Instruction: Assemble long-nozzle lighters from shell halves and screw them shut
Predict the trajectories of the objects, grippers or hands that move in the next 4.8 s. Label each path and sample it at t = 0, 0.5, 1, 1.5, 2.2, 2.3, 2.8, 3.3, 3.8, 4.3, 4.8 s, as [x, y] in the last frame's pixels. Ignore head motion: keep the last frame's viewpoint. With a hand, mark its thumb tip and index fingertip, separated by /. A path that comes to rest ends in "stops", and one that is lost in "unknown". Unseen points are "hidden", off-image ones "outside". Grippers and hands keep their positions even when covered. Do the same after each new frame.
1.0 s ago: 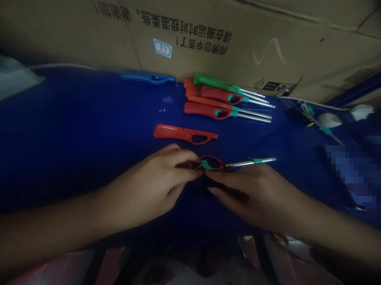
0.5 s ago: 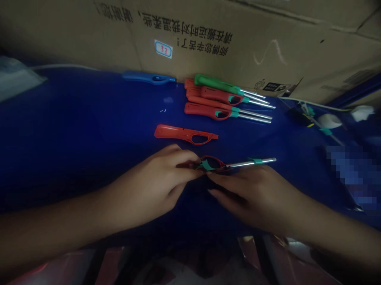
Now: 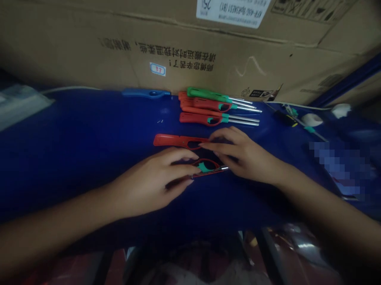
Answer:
red long-nozzle lighter body: [204, 168] [199, 170] [199, 170] [199, 171] [200, 172] [200, 171] [202, 166] [203, 166] [203, 166] [202, 164] [202, 160]
red lighter shell half: [183, 142] [191, 147] [194, 151] [191, 166] [190, 169] [191, 169] [194, 162] [195, 163] [195, 163] [196, 161] [195, 157]
left hand: [189, 175]/[202, 172] [177, 154]/[184, 149] [180, 159]/[187, 143] [183, 176]/[184, 166] [176, 180]/[180, 169] [175, 179]/[180, 171] [179, 172]/[181, 166] [182, 172]/[186, 163] [179, 171]/[183, 164] [187, 169]/[185, 163] [184, 164]/[182, 161]
right hand: [219, 153]/[201, 147] [215, 152]/[213, 151] [215, 146]/[213, 145] [212, 174]/[202, 157] [208, 177]/[199, 162] [208, 177]/[200, 162] [210, 172]/[204, 158] [211, 171]/[206, 158] [209, 171]/[205, 157] [210, 168]/[213, 163] [215, 162]/[217, 161]

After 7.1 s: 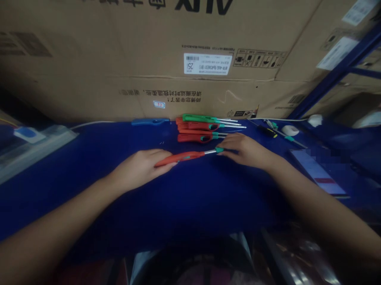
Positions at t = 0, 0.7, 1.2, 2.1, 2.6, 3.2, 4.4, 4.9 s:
red long-nozzle lighter body: [190, 157] [192, 165] [192, 166] [197, 167] [200, 163] [200, 163] [201, 163] [204, 167]
red lighter shell half: [182, 157] [185, 165] [185, 166] [190, 166] [192, 161] [192, 162] [193, 162] [196, 166]
black and yellow screwdriver: [266, 131] [266, 131] [266, 131] [266, 131] [266, 131] [266, 128] [277, 116] [277, 108]
left hand: [174, 165]/[174, 161] [186, 171]/[180, 179] [186, 171]/[182, 180] [183, 174]/[182, 165] [179, 169]/[182, 160] [179, 169]/[182, 158] [179, 170]/[181, 161] [181, 174]/[185, 164]
right hand: [219, 155]/[216, 153] [214, 164]/[205, 164] [212, 166]/[207, 166] [213, 166]/[211, 162] [216, 161]/[216, 158] [267, 129]/[268, 122] [271, 115]/[273, 116] [272, 95]/[274, 106]

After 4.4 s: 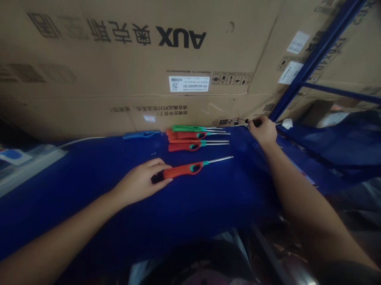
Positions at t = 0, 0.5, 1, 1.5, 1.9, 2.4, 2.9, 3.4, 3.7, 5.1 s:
red long-nozzle lighter body: [190, 169] [194, 173] [194, 176] [195, 175] [195, 175] [195, 175] [195, 175] [195, 175] [196, 176] [199, 180]
red lighter shell half: [183, 169] [186, 173] [187, 176] [188, 176] [188, 176] [188, 176] [188, 176] [188, 176] [188, 177] [192, 181]
black and yellow screwdriver: [253, 123] [247, 117] [206, 135] [205, 140] [206, 140] [206, 141] [206, 141] [204, 141] [196, 148] [196, 151]
tiny silver screw: [152, 155] [152, 155] [152, 155] [151, 155] [150, 155] [150, 156] [150, 150] [169, 167] hidden [180, 181]
left hand: [171, 178]/[173, 170] [173, 182]/[176, 172] [175, 187]/[178, 175] [159, 161]/[158, 157] [151, 156]/[149, 154] [151, 155]/[150, 156] [150, 147]/[148, 151] [171, 170]/[170, 167] [179, 188]/[180, 178] [183, 188]/[186, 180]
right hand: [249, 122]/[251, 122] [243, 107]/[247, 115] [200, 135]/[206, 125] [199, 144]/[201, 137] [200, 143]/[202, 135] [199, 144]/[201, 136] [199, 144]/[201, 136] [200, 143]/[205, 135] [196, 148]/[201, 140] [200, 139]/[208, 135]

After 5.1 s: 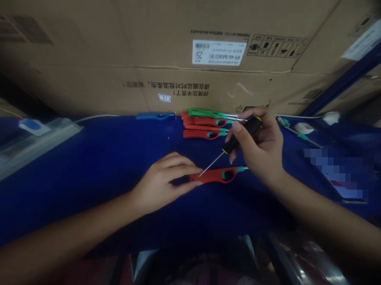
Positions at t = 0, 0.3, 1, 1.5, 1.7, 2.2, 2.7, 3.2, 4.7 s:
red long-nozzle lighter body: [220, 176] [220, 176] [220, 177] [221, 177] [221, 177] [231, 180] [230, 180] [228, 181] [222, 182]
red lighter shell half: [212, 175] [212, 175] [211, 176] [213, 176] [213, 176] [223, 179] [222, 179] [220, 179] [217, 180]
black and yellow screwdriver: [234, 142] [235, 142] [224, 152] [232, 135] [237, 132] [234, 139] [234, 142] [226, 149] [217, 151]
left hand: [200, 181]/[205, 173] [199, 180]/[202, 179] [203, 185]/[203, 182] [203, 193]/[205, 166] [195, 187]/[204, 172] [206, 183]/[206, 175] [206, 187]/[206, 179] [206, 193]/[210, 175] [206, 191]/[211, 177]
right hand: [231, 125]/[241, 120] [233, 125]/[242, 119] [218, 166]/[212, 125] [218, 155]/[228, 107] [222, 147]/[240, 96] [216, 153]/[237, 112] [217, 157]/[238, 113] [213, 165]/[222, 126] [215, 166]/[207, 135]

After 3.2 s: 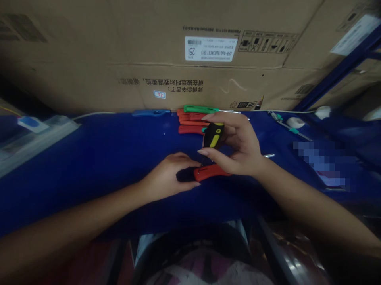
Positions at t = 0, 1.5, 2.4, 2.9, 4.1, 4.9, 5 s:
black and yellow screwdriver: [212, 140] [204, 142] [205, 148] [222, 147] [205, 148] stops
left hand: [199, 183]/[203, 167] [199, 182]/[204, 169] [200, 183]/[206, 169] [201, 180]/[208, 171] stops
right hand: [202, 155]/[206, 118] [204, 156]/[194, 128] [211, 148]/[190, 128] [210, 150]/[203, 135] [211, 149]/[191, 131] [210, 150]/[187, 136] [206, 154]/[189, 134]

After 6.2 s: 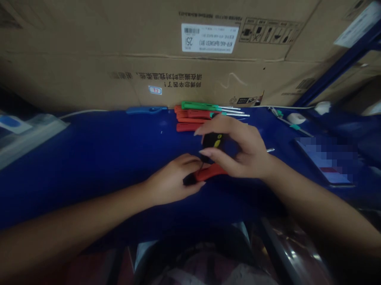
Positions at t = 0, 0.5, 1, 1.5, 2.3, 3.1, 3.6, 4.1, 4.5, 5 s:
black and yellow screwdriver: [211, 146] [216, 148] [207, 143] [211, 150] [214, 148] [204, 151] [205, 157] [218, 149] [208, 162] [206, 151]
right hand: [205, 154]/[195, 134] [211, 155]/[199, 135] [216, 140]/[192, 124] [205, 162]/[194, 141] [208, 160]/[197, 141] [209, 160]/[184, 140] [209, 166]/[189, 148] [206, 164]/[198, 141] [202, 176]/[189, 150] [210, 160]/[190, 147]

